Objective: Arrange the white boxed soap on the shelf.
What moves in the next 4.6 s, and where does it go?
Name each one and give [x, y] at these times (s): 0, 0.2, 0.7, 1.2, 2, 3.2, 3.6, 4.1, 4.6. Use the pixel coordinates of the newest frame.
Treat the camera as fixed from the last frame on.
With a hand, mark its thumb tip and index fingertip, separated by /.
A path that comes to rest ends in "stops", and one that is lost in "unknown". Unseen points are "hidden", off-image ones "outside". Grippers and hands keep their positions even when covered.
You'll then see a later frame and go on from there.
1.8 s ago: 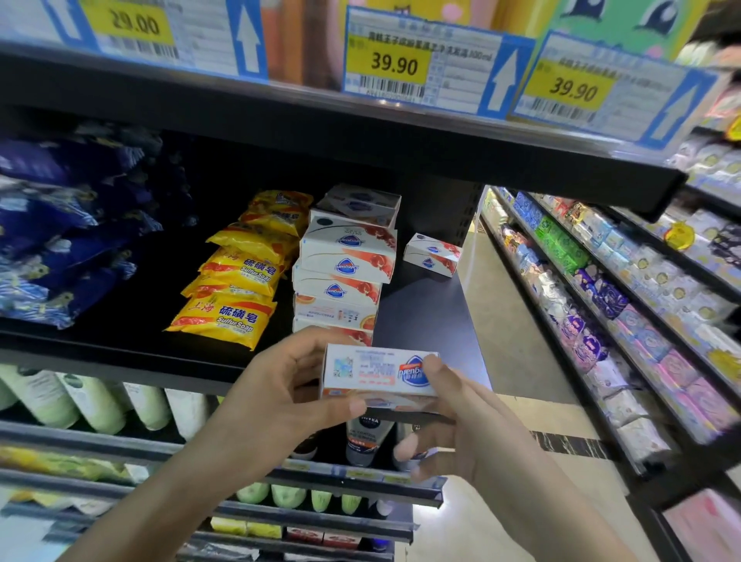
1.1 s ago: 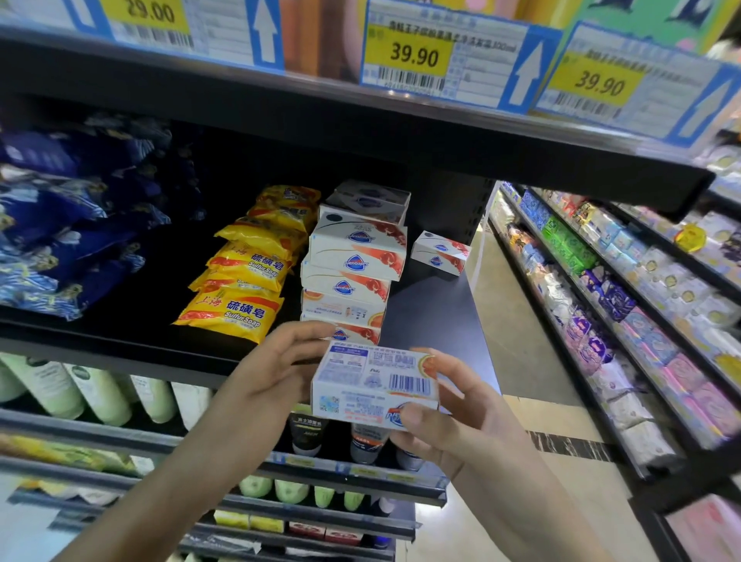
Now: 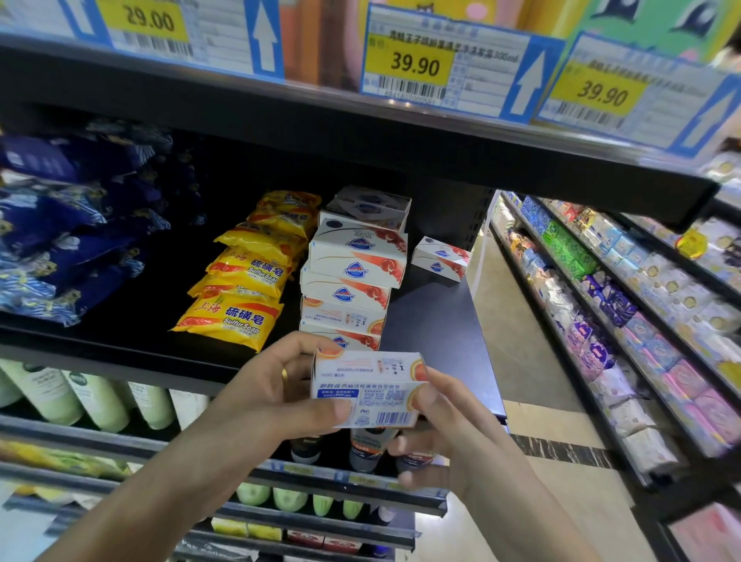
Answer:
white and orange soap box: [368, 389] [369, 388] [367, 391] [361, 398] [423, 358] [447, 362] stops
white and red soap box: [441, 258] [441, 258] [441, 258] [441, 258] [441, 258] [435, 256] [435, 269] [470, 307] [402, 374]
left hand: [351, 419]/[344, 360] [349, 420]/[346, 362] [307, 421]/[341, 336] [335, 388]/[338, 357] [314, 351]/[333, 345] [335, 373]/[344, 363] [334, 372]/[342, 362] [336, 358]/[347, 358] [390, 372]/[385, 350]
right hand: [405, 379]/[389, 371] [426, 366]/[382, 384] [401, 414]/[393, 370] [390, 448]/[400, 368] [436, 398]/[447, 343] [432, 277]/[445, 253] [437, 287]/[447, 262] [475, 337]/[491, 298] [413, 429]/[473, 314]

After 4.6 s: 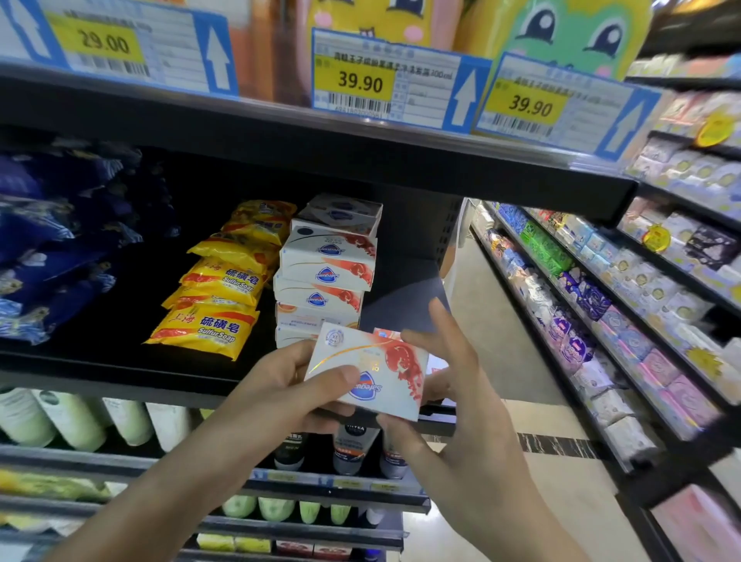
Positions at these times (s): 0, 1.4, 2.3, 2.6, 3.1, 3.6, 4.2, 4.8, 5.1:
white and red soap box: [368, 371] [346, 371] [337, 359] [334, 367] [341, 379] [343, 373] [447, 273] [413, 250] [426, 243]
left hand: [359, 370]/[357, 351] [292, 337]/[323, 351] [330, 402]/[333, 348] [329, 411]/[333, 354] [288, 385]/[312, 355] [319, 385]/[322, 350] [370, 383]/[384, 349] [324, 329]/[324, 297] [325, 286]/[319, 242]
right hand: [385, 425]/[433, 311] [381, 430]/[381, 351] [387, 363]/[381, 342] [381, 356]/[366, 364] [381, 391]/[383, 350] [369, 436]/[378, 361] [449, 297]/[452, 267] [414, 267]/[414, 252] [405, 279]/[400, 267]

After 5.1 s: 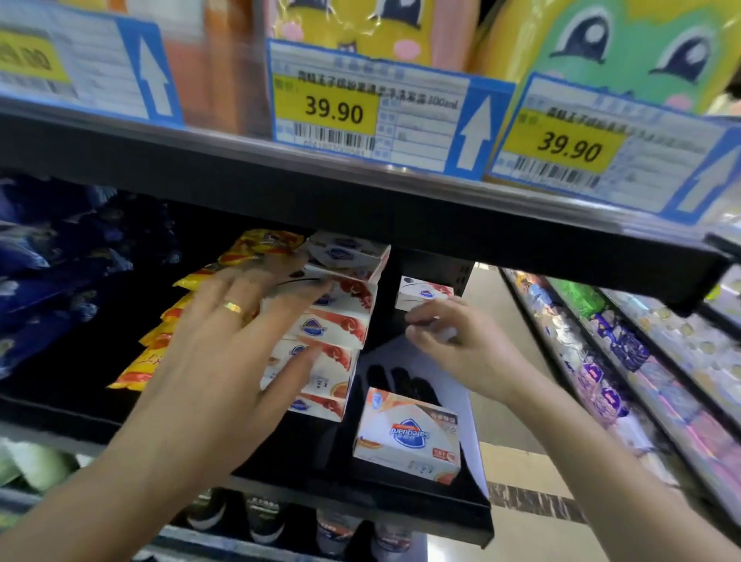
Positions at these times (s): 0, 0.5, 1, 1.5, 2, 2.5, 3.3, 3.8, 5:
white and orange soap box: [408, 436] [410, 438] [434, 383] [437, 278] [431, 278] [425, 278] hidden hidden hidden
white and red soap box: [336, 294] [334, 290] [348, 305] [460, 415] [432, 325] [427, 317] hidden hidden hidden
white and red soap box: [322, 328] [322, 328] [322, 328] [322, 328] [322, 328] [322, 328] [317, 331] [428, 400] [425, 338]
white and orange soap box: [344, 256] [344, 256] [344, 256] [344, 256] [344, 256] [344, 256] [330, 271] [436, 305] [423, 306]
left hand: [305, 343]/[305, 288] [301, 336]/[325, 297] [327, 339]/[347, 304] [461, 482]/[487, 459] [421, 353]/[433, 339] [431, 354]/[439, 321] [346, 376]/[303, 322] [472, 459]/[431, 390] [422, 356]/[409, 318]
right hand: [409, 330]/[406, 315] [408, 459]/[392, 398] [429, 403]/[427, 355] [439, 294]/[440, 286] unknown

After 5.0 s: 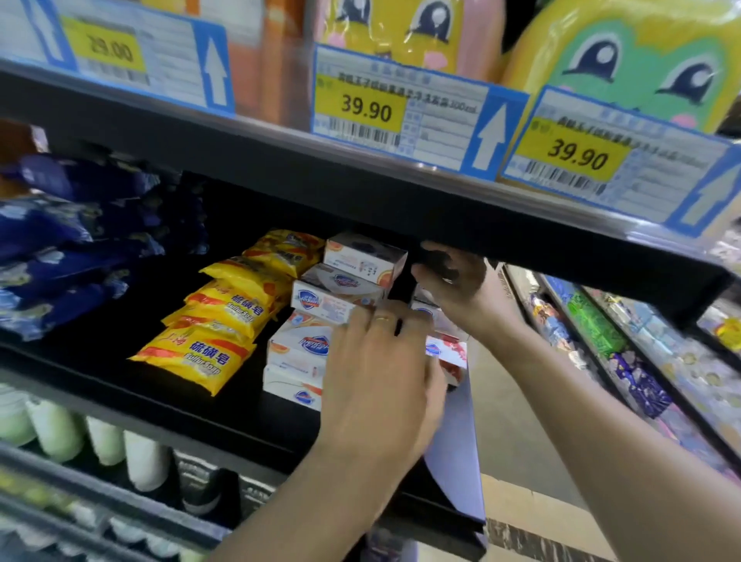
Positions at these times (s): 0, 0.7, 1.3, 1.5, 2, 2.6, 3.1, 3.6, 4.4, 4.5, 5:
white and orange soap box: [336, 295] [353, 293] [442, 401] [434, 390] [433, 378] [421, 380] [421, 380] hidden hidden hidden hidden
white and orange soap box: [365, 258] [377, 255] [439, 326] [439, 329] [443, 325] [434, 333] stops
white and orange soap box: [303, 349] [303, 349] [303, 349] [303, 349] [303, 349] [327, 350] [319, 347] [419, 369] [448, 357] [448, 357] [436, 363]
white and orange soap box: hidden hidden [359, 273] [359, 273] [359, 273] [355, 272] [353, 275] [422, 276] [449, 285] [449, 283] [437, 274]
left hand: [428, 360]/[419, 322] [375, 320]/[330, 267] [490, 432]/[435, 368] [474, 422]/[420, 360] [479, 404]/[415, 336] [376, 365]/[317, 319] [364, 368]/[307, 316] [461, 401]/[397, 345] [490, 375]/[422, 323] [490, 374]/[421, 318] [466, 371]/[421, 312]
right hand: [415, 268]/[419, 262] [387, 266]/[393, 256] [444, 350]/[449, 326] [446, 354]/[448, 330] [443, 349]/[447, 324] [357, 289]/[367, 265] [350, 288]/[366, 265] [420, 277]/[431, 268] [460, 277]/[466, 273] [462, 277]/[465, 273] [432, 262]/[432, 269]

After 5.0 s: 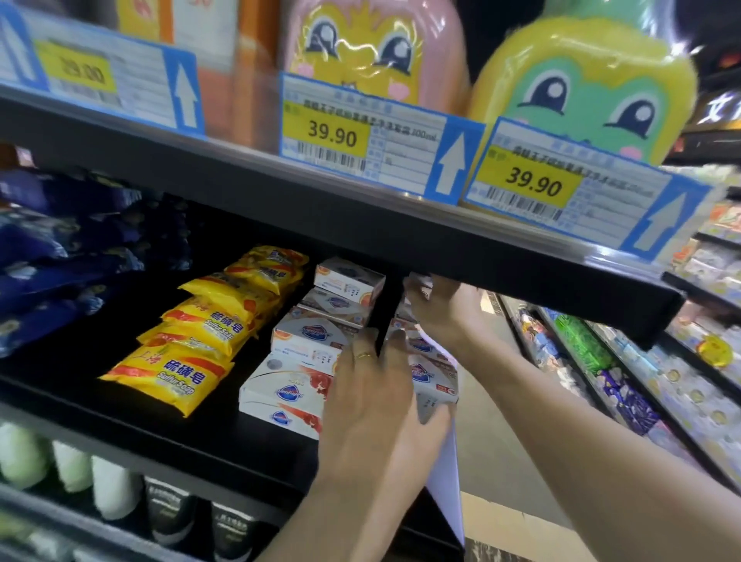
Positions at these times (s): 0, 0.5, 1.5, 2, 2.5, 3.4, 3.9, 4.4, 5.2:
white and red soap box: [287, 399] [294, 383] [389, 448] [411, 436] [412, 437] [387, 447] stops
white and orange soap box: [350, 280] [341, 280] [435, 304] [427, 330] [423, 317] hidden hidden hidden hidden
white and orange soap box: [315, 337] [315, 337] [315, 337] [315, 337] [315, 337] [321, 340] [316, 349] [287, 394] [281, 403]
white and orange soap box: [336, 307] [336, 307] [336, 307] [336, 307] [336, 307] [334, 305] [331, 308] [321, 320] [324, 303]
left hand: [446, 390]/[401, 330] [346, 398]/[287, 332] [446, 481]/[372, 379] [468, 445]/[380, 355] [469, 447]/[375, 349] [351, 370]/[301, 321] [329, 365]/[282, 319] [301, 447]/[268, 370] [305, 446]/[263, 351]
right hand: [414, 280]/[414, 287] [344, 283]/[351, 287] [450, 323]/[452, 310] [444, 326]/[428, 304] [439, 313]/[434, 296] [357, 308]/[347, 287] [327, 314]/[330, 297] [315, 336]/[324, 295] [329, 314]/[328, 269]

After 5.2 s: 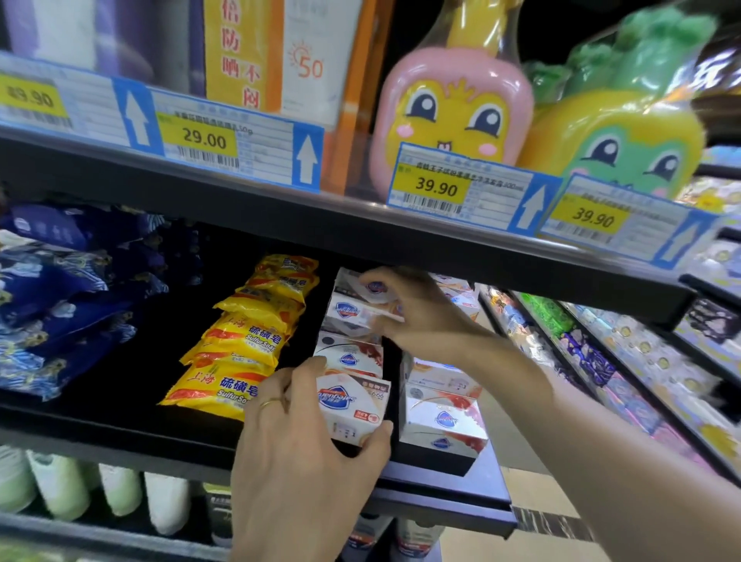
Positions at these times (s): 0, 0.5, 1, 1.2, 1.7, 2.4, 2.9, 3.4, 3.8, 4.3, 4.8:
white and orange soap box: [344, 404] [457, 410] [457, 400] [457, 401] [451, 404] [451, 404] [451, 404] hidden hidden hidden hidden
white and orange soap box: [364, 309] [455, 327] [451, 326] [450, 325] [445, 362] hidden hidden hidden hidden hidden hidden
white and red soap box: [350, 356] [350, 356] [350, 356] [350, 356] [363, 363] [351, 361] [355, 365] [445, 380] [476, 396] [473, 380] [470, 380]
white and orange soap box: [370, 297] [370, 297] [370, 297] [370, 297] [370, 297] [353, 298] [345, 282] [439, 306] [455, 332] [455, 325] [446, 320]
left hand: [393, 439]/[329, 361] [508, 420]/[426, 343] [514, 416]/[426, 336] [520, 422]/[429, 336] [388, 376]/[347, 334] [385, 379]/[347, 336] [396, 389]/[356, 345] [503, 419]/[435, 355] [529, 424]/[450, 346] [523, 399]/[434, 333] [490, 388]/[402, 316]
right hand: [370, 318]/[362, 277] [460, 335]/[451, 304] [454, 330]/[448, 304] [453, 330]/[447, 304] [406, 307]/[403, 289] [364, 312]/[361, 300] [347, 295]/[351, 286] [442, 332]/[424, 305] [455, 352]/[456, 327] [456, 334]/[448, 328] [446, 314]/[435, 311]

